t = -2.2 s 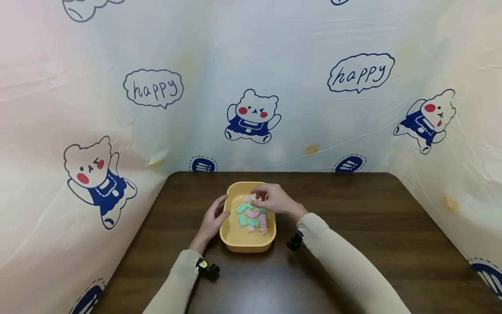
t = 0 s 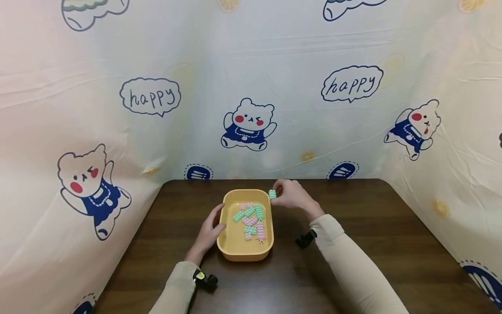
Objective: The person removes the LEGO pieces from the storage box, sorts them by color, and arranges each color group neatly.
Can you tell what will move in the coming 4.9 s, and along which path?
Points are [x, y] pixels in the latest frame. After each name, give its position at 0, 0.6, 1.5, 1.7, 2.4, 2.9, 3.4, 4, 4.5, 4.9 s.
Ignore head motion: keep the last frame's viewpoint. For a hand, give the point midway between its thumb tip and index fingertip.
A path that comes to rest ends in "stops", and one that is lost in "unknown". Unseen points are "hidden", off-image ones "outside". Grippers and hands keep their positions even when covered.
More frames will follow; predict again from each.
green 2x4 LEGO brick: [272, 194] [290, 207] [288, 211] stops
right hand: [265, 197] [283, 209] [282, 214] [283, 215] [282, 216] [282, 210] [262, 193] [236, 199] [234, 210] [232, 213]

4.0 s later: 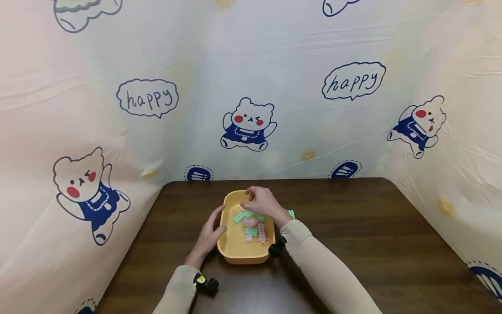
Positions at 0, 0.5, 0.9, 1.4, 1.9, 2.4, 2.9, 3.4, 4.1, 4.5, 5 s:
green 2x4 LEGO brick: [239, 217] [239, 217] [239, 217] [239, 217] [238, 219] [238, 215] [250, 206] [279, 198] [300, 203] [302, 206] [303, 211]
right hand: [236, 200] [234, 211] [232, 215] [229, 218] [229, 219] [230, 216] [244, 207] [272, 198] [295, 203] [297, 207] [297, 211]

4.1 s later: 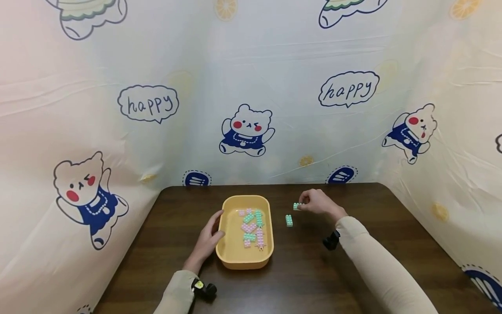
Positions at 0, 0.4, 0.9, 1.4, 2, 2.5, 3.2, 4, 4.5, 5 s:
green 2x4 LEGO brick: [297, 207] [300, 210] [300, 215] stops
right hand: [293, 207] [294, 211] [295, 215] [294, 218] [294, 219] [289, 208] [256, 203] [237, 215] [237, 219] [237, 219]

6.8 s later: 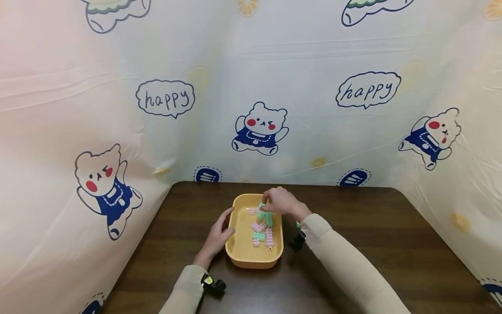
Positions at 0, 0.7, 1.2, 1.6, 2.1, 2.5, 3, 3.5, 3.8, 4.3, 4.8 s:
small green square LEGO brick: [262, 207] [289, 205] [308, 213] [311, 225] [312, 230] stops
right hand: [255, 208] [282, 206] [302, 215] [306, 224] [306, 230] [305, 232] [305, 231] [304, 224] [299, 217] [279, 206] [257, 211]

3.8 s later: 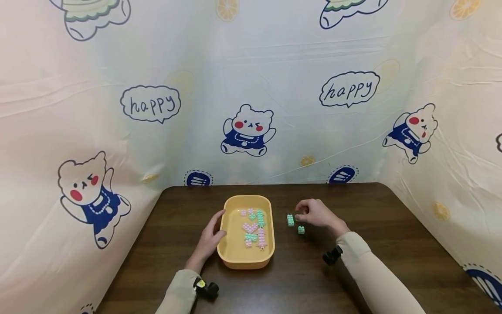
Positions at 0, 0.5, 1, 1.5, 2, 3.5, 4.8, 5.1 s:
green 2x4 LEGO brick: [251, 237] [251, 237] [251, 237] [251, 237] [251, 237] [250, 236] [262, 217] [274, 213]
right hand: [289, 215] [268, 206] [247, 211] [243, 223] [242, 230] [247, 238] [259, 219] [271, 216]

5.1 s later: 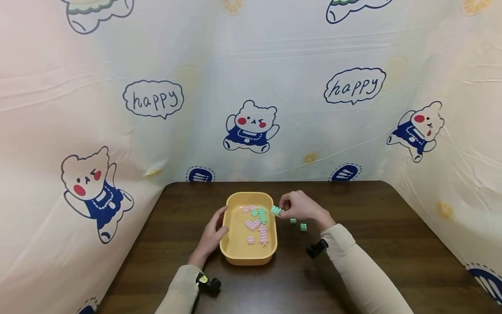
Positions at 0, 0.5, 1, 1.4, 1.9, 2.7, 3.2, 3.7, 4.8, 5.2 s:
green 2x4 LEGO brick: [277, 211] [296, 213] [312, 217] [315, 221] [316, 225] [316, 227] [316, 228] [317, 228] hidden hidden
right hand: [273, 214] [295, 216] [309, 219] [313, 223] [314, 226] [314, 228] [314, 228] [304, 216] [264, 206] [258, 210]

